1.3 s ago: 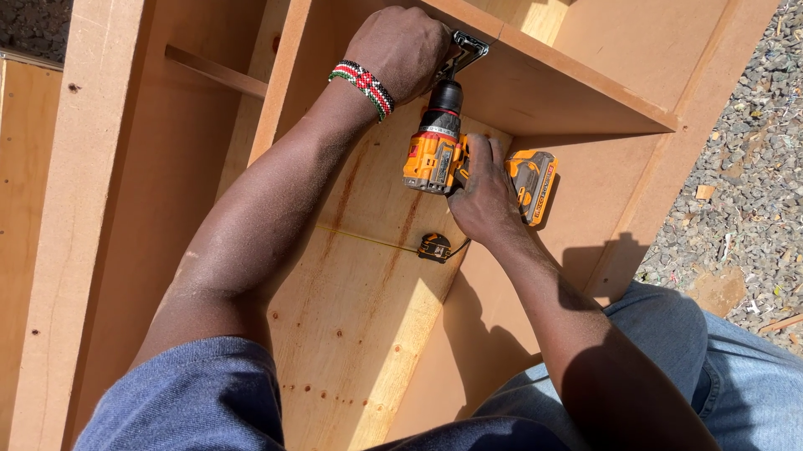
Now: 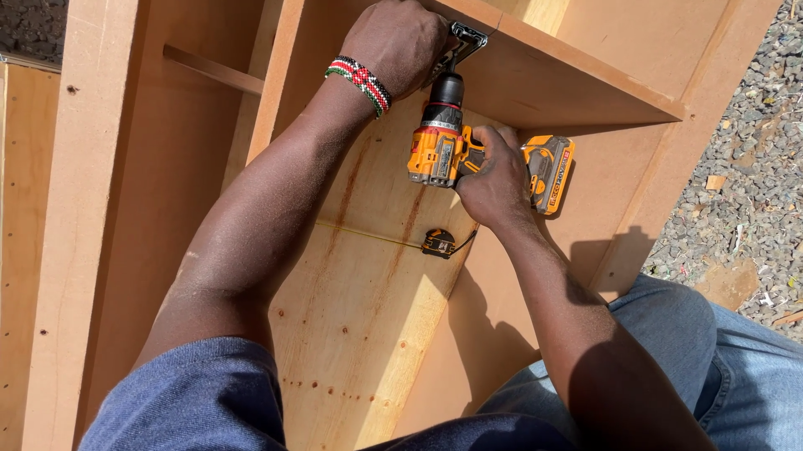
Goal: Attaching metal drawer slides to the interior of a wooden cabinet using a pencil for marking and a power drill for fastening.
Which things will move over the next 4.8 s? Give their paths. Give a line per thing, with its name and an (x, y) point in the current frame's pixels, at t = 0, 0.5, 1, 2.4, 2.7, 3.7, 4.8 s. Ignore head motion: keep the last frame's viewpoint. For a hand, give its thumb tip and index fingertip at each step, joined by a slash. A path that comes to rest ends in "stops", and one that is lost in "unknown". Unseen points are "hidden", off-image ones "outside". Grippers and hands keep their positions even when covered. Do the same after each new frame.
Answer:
orange cordless drill: (459, 153) (457, 154) (458, 155) (482, 203) (546, 261) (585, 208) (583, 238)
left hand: (432, 51)/(422, 55) (448, 44)/(419, 53) (441, 48)/(416, 59) (435, 46)/(407, 63) (439, 73)/(397, 62) (367, 141)/(370, 152) (457, 140)/(453, 133)
right hand: (457, 173)/(465, 150) (450, 171)/(459, 139) (457, 177)/(458, 140) (503, 225)/(479, 172) (560, 251)/(516, 232) (567, 238)/(545, 185) (545, 237)/(555, 279)

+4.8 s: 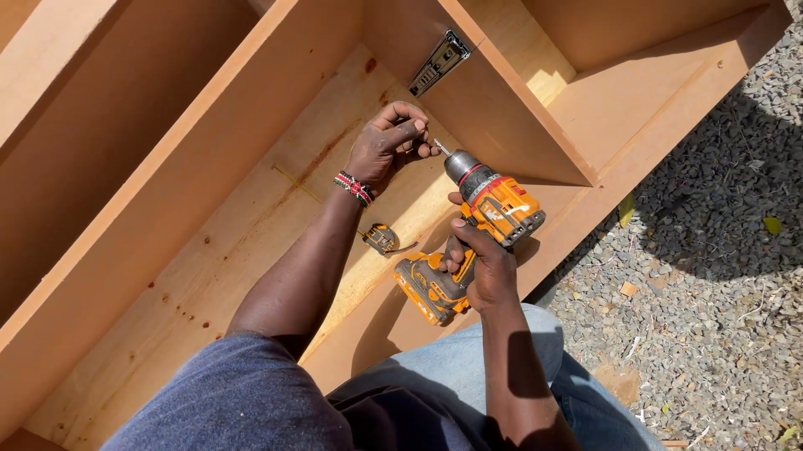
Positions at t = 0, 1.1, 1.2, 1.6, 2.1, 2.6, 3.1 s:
small metal screw: (433, 139) (455, 127) (461, 128) (466, 111) (469, 106) (468, 109) (456, 108)
left hand: (424, 123)/(425, 118) (450, 113)/(459, 111) (455, 114)/(465, 114) (441, 109)/(412, 88) (422, 96)/(413, 64) (418, 103)/(415, 73) (420, 101)/(420, 94)
right hand: (455, 214)/(449, 253) (456, 218)/(455, 235) (459, 216)/(455, 224) (466, 213)/(476, 185) (467, 208)/(473, 180) (465, 211)/(473, 183) (469, 198)/(453, 224)

